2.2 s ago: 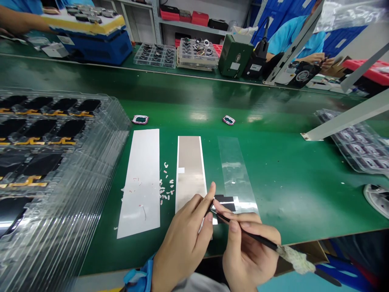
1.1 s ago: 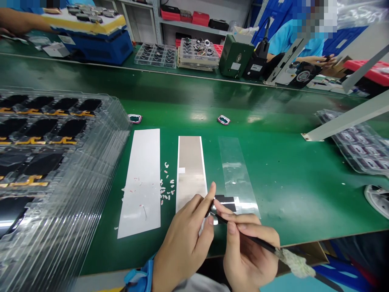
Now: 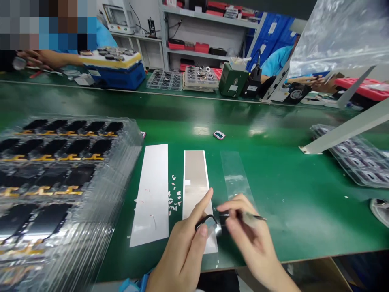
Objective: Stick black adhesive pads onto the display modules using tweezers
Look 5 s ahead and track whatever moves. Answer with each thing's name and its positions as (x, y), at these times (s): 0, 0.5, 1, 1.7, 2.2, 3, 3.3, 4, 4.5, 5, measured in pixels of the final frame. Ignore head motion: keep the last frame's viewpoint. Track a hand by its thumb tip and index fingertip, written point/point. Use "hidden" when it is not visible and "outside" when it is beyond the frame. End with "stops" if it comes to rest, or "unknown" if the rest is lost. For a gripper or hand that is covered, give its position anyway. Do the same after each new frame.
black tweezers with tape wrap: (242, 215) (202, 125) (212, 154) (201, 238) (194, 239) (189, 192) (189, 192) (199, 192) (197, 202) (197, 204)
black display module with orange flex cable: (207, 225) (195, 133) (166, 135) stops
black display module with orange flex cable: (15, 221) (15, 221) (94, 219) (175, 217) (174, 217) (187, 230) (186, 226) (169, 216) stops
left hand: (202, 220)/(207, 194) (64, 273)/(86, 232) unknown
right hand: (227, 220)/(222, 222) (198, 126)/(202, 127) (202, 155)/(208, 157) (191, 211)/(185, 211) (189, 212)/(182, 207) (178, 193)/(177, 197) (179, 195)/(173, 197) (171, 206)/(176, 214) stops

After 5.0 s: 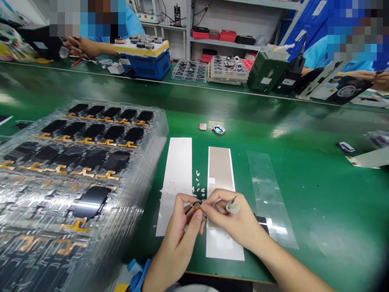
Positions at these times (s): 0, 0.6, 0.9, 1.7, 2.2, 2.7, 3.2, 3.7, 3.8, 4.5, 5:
black tweezers with tape wrap: (230, 208) (267, 194) (278, 228) (296, 241) (284, 246) (282, 245) (282, 247) (316, 251) (335, 253) (311, 248) (311, 247)
black display module with orange flex cable: (194, 212) (209, 220) (217, 231) (214, 220) (220, 224) (220, 223) (220, 224) (216, 225) (218, 226) (255, 244) (252, 242)
left hand: (198, 206)/(198, 210) (209, 219)/(213, 222) (219, 233)/(226, 230) (218, 215)/(216, 219) (217, 213)/(221, 220) (218, 213)/(222, 219) (218, 213)/(220, 220) (224, 219)/(216, 221) (224, 221)/(218, 223) (262, 245)/(263, 250) (256, 243)/(258, 246)
right hand: (200, 205)/(204, 213) (251, 193)/(237, 208) (250, 225)/(248, 226) (268, 229)/(273, 230) (252, 229)/(259, 234) (250, 229)/(257, 234) (251, 230)/(257, 235) (280, 230)/(288, 234) (293, 229)/(302, 233) (282, 245)/(286, 249) (286, 243)/(290, 244)

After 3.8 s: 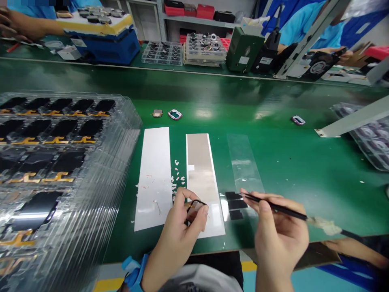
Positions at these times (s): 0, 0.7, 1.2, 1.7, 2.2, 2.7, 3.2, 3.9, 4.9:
black tweezers with tape wrap: (295, 214) (280, 214) (280, 213) (309, 241) (301, 243) (292, 243) (290, 240) (290, 242) (288, 236)
black display module with orange flex cable: (196, 210) (233, 220) (231, 218) (227, 215) (220, 210) (221, 207) stops
black adhesive pad: (236, 215) (236, 215) (237, 215) (236, 216) (225, 211) hidden hidden hidden hidden
left hand: (202, 205)/(196, 208) (238, 220)/(239, 224) (234, 218)/(236, 221) (236, 215)/(245, 218) (224, 209)/(237, 200) (223, 207)/(233, 180) stops
right hand: (262, 200)/(270, 203) (257, 216)/(260, 218) (260, 214)/(263, 214) (270, 226)/(286, 234) (261, 223)/(274, 229) (249, 219)/(263, 226) (250, 217)/(263, 224) stops

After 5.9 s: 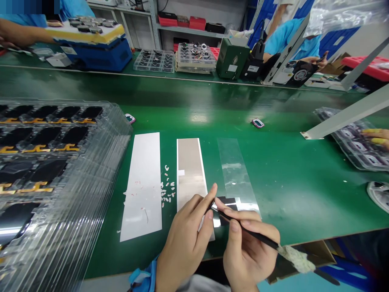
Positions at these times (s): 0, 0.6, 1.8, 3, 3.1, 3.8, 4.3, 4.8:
black tweezers with tape wrap: (270, 243) (270, 245) (277, 238) (225, 131) (225, 144) (189, 231) (209, 179) (208, 117)
black display module with orange flex cable: (209, 208) (209, 209) (204, 214) (175, 110) stops
black display module with orange flex cable: (12, 223) (12, 223) (12, 223) outside outside (176, 211) (179, 211) (173, 209)
left hand: (208, 209)/(218, 183) (210, 211)/(218, 183) (206, 211)/(214, 184) outside/(21, 203) outside/(63, 239) (185, 208)/(187, 212) (184, 208)/(188, 211) (175, 202)/(178, 205)
right hand: (235, 220)/(245, 226) (232, 220)/(240, 227) (246, 217)/(248, 220) (212, 132)/(215, 143) (214, 147)/(214, 160) (201, 208)/(187, 203) (202, 175)/(197, 178) (202, 121)/(205, 119)

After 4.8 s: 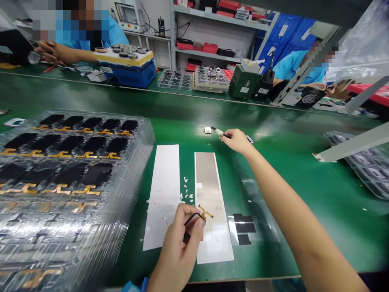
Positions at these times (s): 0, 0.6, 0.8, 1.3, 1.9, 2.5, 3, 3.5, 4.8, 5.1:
black tweezers with tape wrap: (222, 134) (226, 179) (226, 200) (225, 211) (251, 195) (247, 227) (263, 228) (268, 243) stops
black display module with orange flex cable: (194, 222) (192, 224) (194, 224) (195, 224) (197, 221) (203, 221) (199, 218) (210, 226) stops
left hand: (198, 216)/(200, 219) (195, 216)/(194, 219) (198, 218)/(196, 220) (196, 219)/(196, 220) (197, 217)/(199, 223) (204, 223)/(207, 221) (202, 218)/(203, 219) (206, 214)/(208, 222) (209, 216)/(214, 226) (209, 215)/(211, 228)
right hand: (217, 137)/(219, 135) (208, 186)/(212, 194) (201, 216)/(205, 223) (202, 217)/(208, 226) (237, 200)/(230, 216) (226, 224)/(220, 229) (243, 224)/(243, 227) (241, 232)/(247, 235) (240, 229)/(245, 233) (240, 230)/(244, 233)

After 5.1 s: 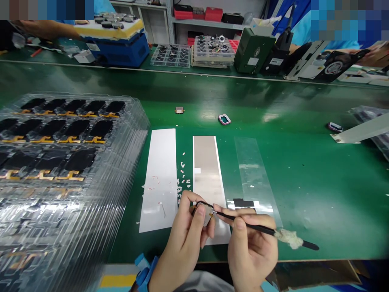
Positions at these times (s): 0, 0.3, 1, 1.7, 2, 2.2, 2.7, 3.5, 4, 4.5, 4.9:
black tweezers with tape wrap: (266, 230) (264, 230) (300, 227) (295, 226) (331, 238) (334, 255) (292, 249) (286, 244) stops
black display module with orange flex cable: (203, 213) (200, 211) (241, 229) (242, 226) (239, 226) (232, 227) (219, 210) stops
black adhesive pad: (243, 223) (243, 223) (243, 223) (243, 223) (256, 225) (242, 226) hidden hidden hidden hidden hidden
left hand: (204, 201)/(207, 213) (210, 201)/(201, 212) (249, 230)/(251, 236) (244, 227)/(248, 231) (246, 227)/(254, 224) (240, 224)/(252, 220) (223, 213)/(231, 184) (218, 211)/(226, 181) stops
right hand: (238, 217)/(242, 220) (236, 218)/(239, 223) (275, 224)/(277, 224) (271, 224)/(274, 226) (300, 229)/(306, 231) (291, 237)/(303, 245) (253, 224)/(266, 232) (250, 222)/(260, 228) stops

